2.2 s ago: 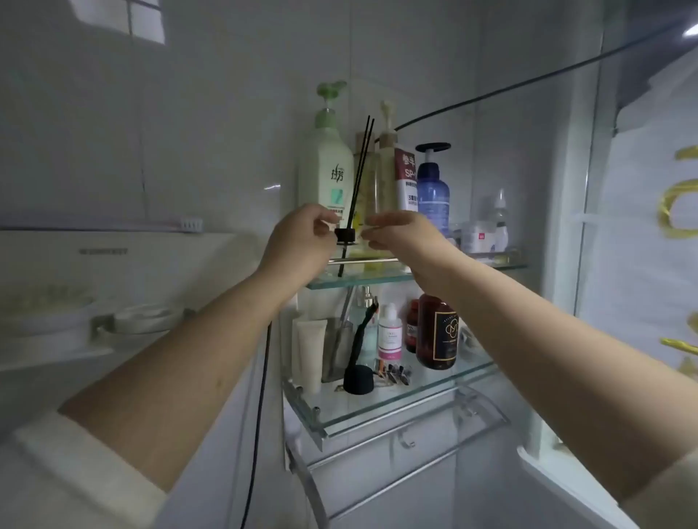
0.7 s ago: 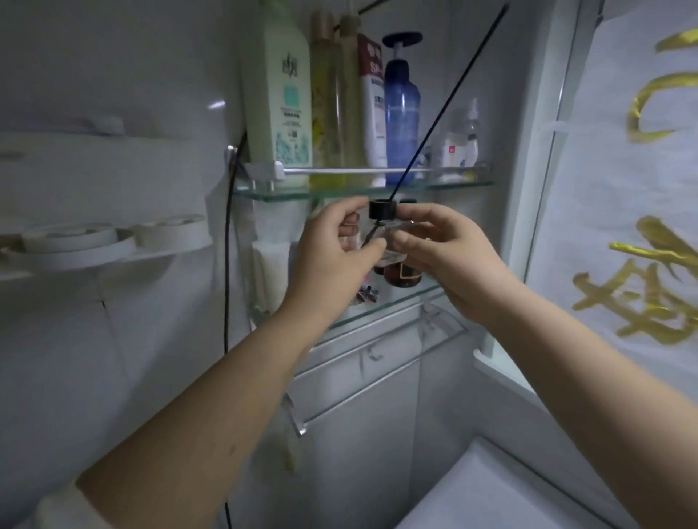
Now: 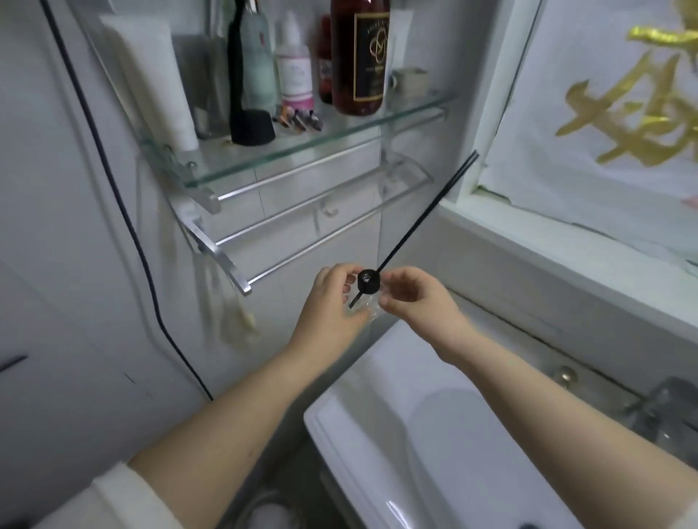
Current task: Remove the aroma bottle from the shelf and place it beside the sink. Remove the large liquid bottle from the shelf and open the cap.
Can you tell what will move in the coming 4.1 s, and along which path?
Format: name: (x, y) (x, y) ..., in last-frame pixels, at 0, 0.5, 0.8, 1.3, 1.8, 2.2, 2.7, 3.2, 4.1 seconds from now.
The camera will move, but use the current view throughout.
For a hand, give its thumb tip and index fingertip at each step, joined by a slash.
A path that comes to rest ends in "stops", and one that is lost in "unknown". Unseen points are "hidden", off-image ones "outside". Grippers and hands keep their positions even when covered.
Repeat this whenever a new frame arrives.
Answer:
small clear glass aroma bottle: (365, 299) (360, 389) (358, 407) (358, 415) (361, 421) stops
black diffuser reeds: (414, 228) (393, 351) (389, 371) (393, 386) stops
black ring cap of aroma bottle: (369, 281) (361, 378) (359, 397) (358, 405) stops
large brown bottle with black and gold label: (361, 55) (361, 55) (361, 55) (361, 55) (361, 55) (361, 55) (361, 55) (358, 55) (415, 78)
left hand: (372, 308)/(368, 273) (357, 403)/(360, 373) (352, 421)/(359, 395) (355, 431)/(351, 394) (359, 363)/(364, 347) (396, 243)/(406, 234) (366, 57)/(370, 28) (347, 16)/(346, 17) (423, 34)/(401, 24)
right hand: (381, 301)/(378, 280) (376, 391)/(371, 377) (374, 411)/(367, 397) (379, 419)/(367, 402) (411, 349)/(401, 338) (429, 245)/(420, 233) (415, 84)/(410, 68) (399, 49)/(387, 41) (442, 63)/(439, 49)

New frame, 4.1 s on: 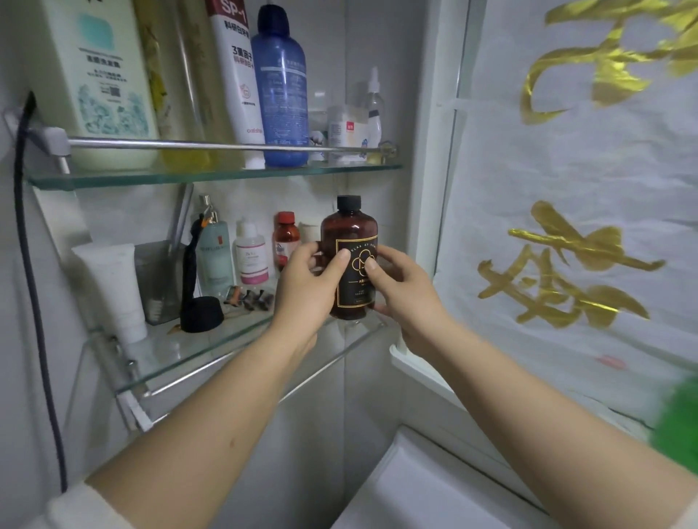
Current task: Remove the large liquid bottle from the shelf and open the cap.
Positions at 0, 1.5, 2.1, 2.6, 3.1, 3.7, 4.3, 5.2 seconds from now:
large brown bottle with black and gold label: (350, 263) (329, 494) (337, 524) outside outside outside (336, 484) outside
solid black screw cap: (349, 204) (336, 493) (343, 497) (342, 498) (339, 514) (343, 478) (381, 469) (377, 525)
left hand: (345, 248)/(331, 235) outside/(322, 489) outside/(334, 498) outside/(330, 497) outside/(329, 507) outside/(318, 494) (355, 510)/(332, 463) outside/(340, 524)
right hand: (365, 262)/(364, 249) (325, 463)/(352, 463) (310, 490)/(346, 490) (313, 519)/(348, 474) outside/(323, 475) (346, 490)/(323, 465) (379, 476)/(380, 456) outside/(375, 517)

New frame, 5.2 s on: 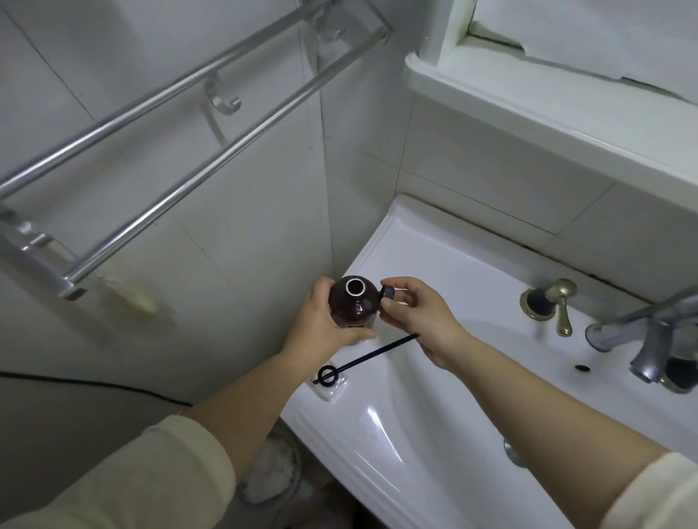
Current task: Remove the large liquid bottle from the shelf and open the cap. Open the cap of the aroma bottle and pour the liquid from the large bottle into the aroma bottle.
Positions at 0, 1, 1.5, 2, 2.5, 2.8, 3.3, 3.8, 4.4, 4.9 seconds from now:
small clear glass aroma bottle: (329, 385) (329, 385) (328, 385) (329, 392) (334, 400) (333, 416) (311, 413) (312, 387) (308, 389) (305, 391)
black diffuser reeds: (369, 356) (369, 356) (369, 356) (385, 350) (408, 267) (402, 275) (349, 241) (322, 218) (303, 208) (310, 209)
black ring cap of aroma bottle: (328, 375) (328, 375) (327, 377) (334, 381) (335, 386) (323, 419) (289, 427) (288, 402) (279, 408) (263, 399)
large brown bottle with black and gold label: (354, 303) (356, 320) stops
solid black screw cap: (387, 293) (386, 313) (381, 317) stops
left hand: (374, 336)/(343, 296) (304, 373)/(321, 337) (323, 404)/(323, 363) (342, 401)/(333, 368) (353, 430)/(341, 362) (337, 449)/(335, 366) (312, 449)/(309, 360) (305, 418)/(289, 349) (306, 425)/(289, 339) (299, 431)/(282, 341)
right hand: (384, 302)/(381, 286) (387, 320)/(374, 316) (367, 382)/(357, 371) (326, 396)/(329, 371) (307, 400)/(347, 374) (299, 430)/(294, 377) (294, 439)/(269, 314) (297, 399)/(282, 335) (303, 373)/(269, 309) (286, 358)/(262, 314)

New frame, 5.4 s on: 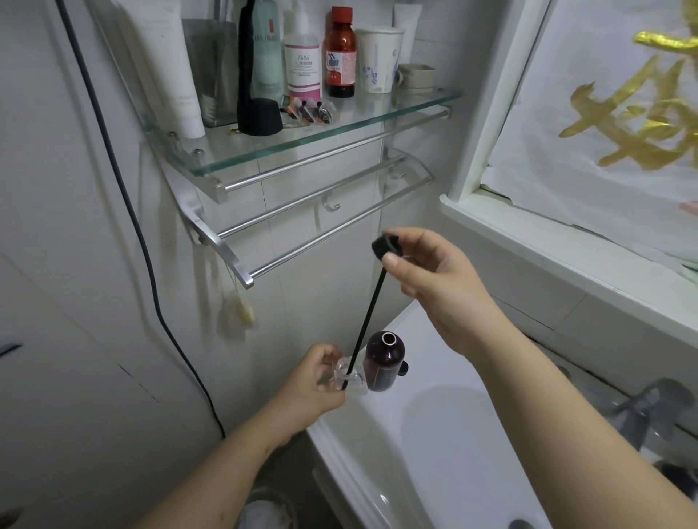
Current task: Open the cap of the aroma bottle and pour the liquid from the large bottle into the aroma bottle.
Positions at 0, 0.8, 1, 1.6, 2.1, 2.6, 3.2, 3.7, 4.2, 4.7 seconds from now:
small clear glass aroma bottle: (348, 375) (337, 388) (335, 395) (332, 406) (342, 389) (347, 356) (373, 321) (401, 249) (393, 213) (378, 220)
black diffuser reeds: (369, 313) (330, 330) (328, 340) (322, 350) (343, 330) (348, 291) (386, 240) (438, 152) (450, 117) (428, 116)
black ring cap of aroma bottle: (386, 247) (368, 382) (371, 403) (363, 406) stops
large brown bottle with black and gold label: (383, 361) (383, 361) (383, 361) (383, 361) (384, 353) (387, 348) (426, 321) (472, 232) (473, 183) (458, 196)
left hand: (342, 397)/(343, 362) (344, 404)/(332, 377) (340, 411)/(329, 385) (338, 421)/(326, 395) (344, 405)/(336, 379) (349, 371)/(342, 346) (376, 335)/(368, 305) (408, 255)/(395, 216) (395, 219)/(386, 174) (375, 227)/(371, 182)
right hand: (382, 261)/(384, 238) (363, 387)/(368, 381) (368, 407)/(371, 397) (367, 417)/(359, 398) (373, 390)/(402, 357) (366, 370)/(385, 340) (402, 353)/(423, 307) (439, 274)/(460, 215) (443, 238)/(461, 177) (430, 248)/(445, 181)

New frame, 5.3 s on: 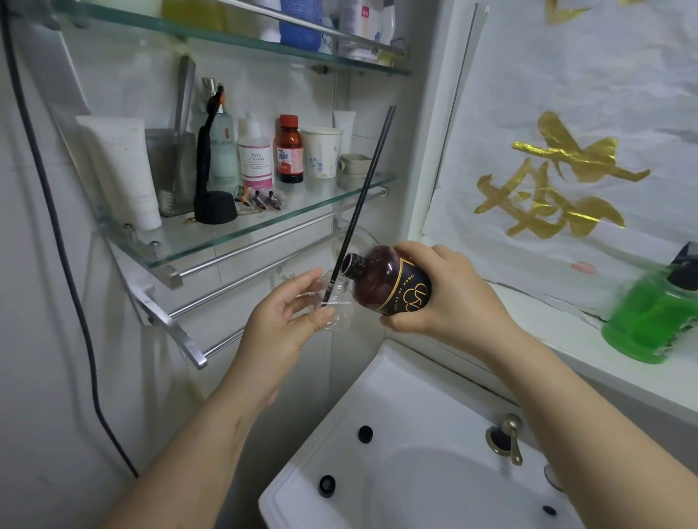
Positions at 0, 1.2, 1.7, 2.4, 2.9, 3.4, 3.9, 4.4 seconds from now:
black diffuser reeds: (358, 208) (347, 208) (343, 208) (340, 208) (337, 208) stops
large brown bottle with black and gold label: (392, 281) (388, 273) (386, 272) (385, 269) stops
right hand: (383, 321)/(387, 253) (390, 314)/(383, 243) (388, 311)/(381, 240) (386, 310)/(379, 236) stops

